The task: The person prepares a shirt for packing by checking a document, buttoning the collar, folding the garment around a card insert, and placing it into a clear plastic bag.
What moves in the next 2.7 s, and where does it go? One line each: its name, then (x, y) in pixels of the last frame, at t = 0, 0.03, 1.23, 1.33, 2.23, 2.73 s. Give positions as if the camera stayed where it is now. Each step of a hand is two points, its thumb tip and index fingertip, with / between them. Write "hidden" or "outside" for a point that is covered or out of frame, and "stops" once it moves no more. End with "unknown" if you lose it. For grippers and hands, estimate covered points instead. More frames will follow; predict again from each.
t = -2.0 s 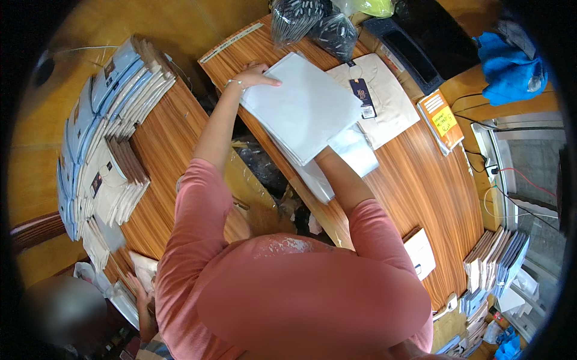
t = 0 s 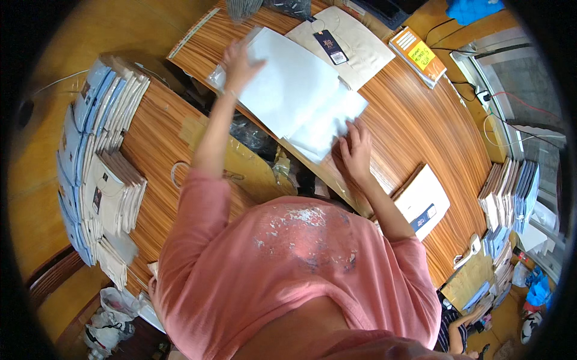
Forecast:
left hand: (266, 62)/(251, 39) (279, 77)/(270, 52) (338, 130)/(334, 105) (336, 134)/(318, 108) (243, 170)/(209, 178) unknown
right hand: (341, 140)/(347, 122) (340, 143)/(346, 125) (445, 194)/(449, 185) (461, 198)/(465, 193) (452, 196)/(457, 196) (453, 194)/(458, 194)

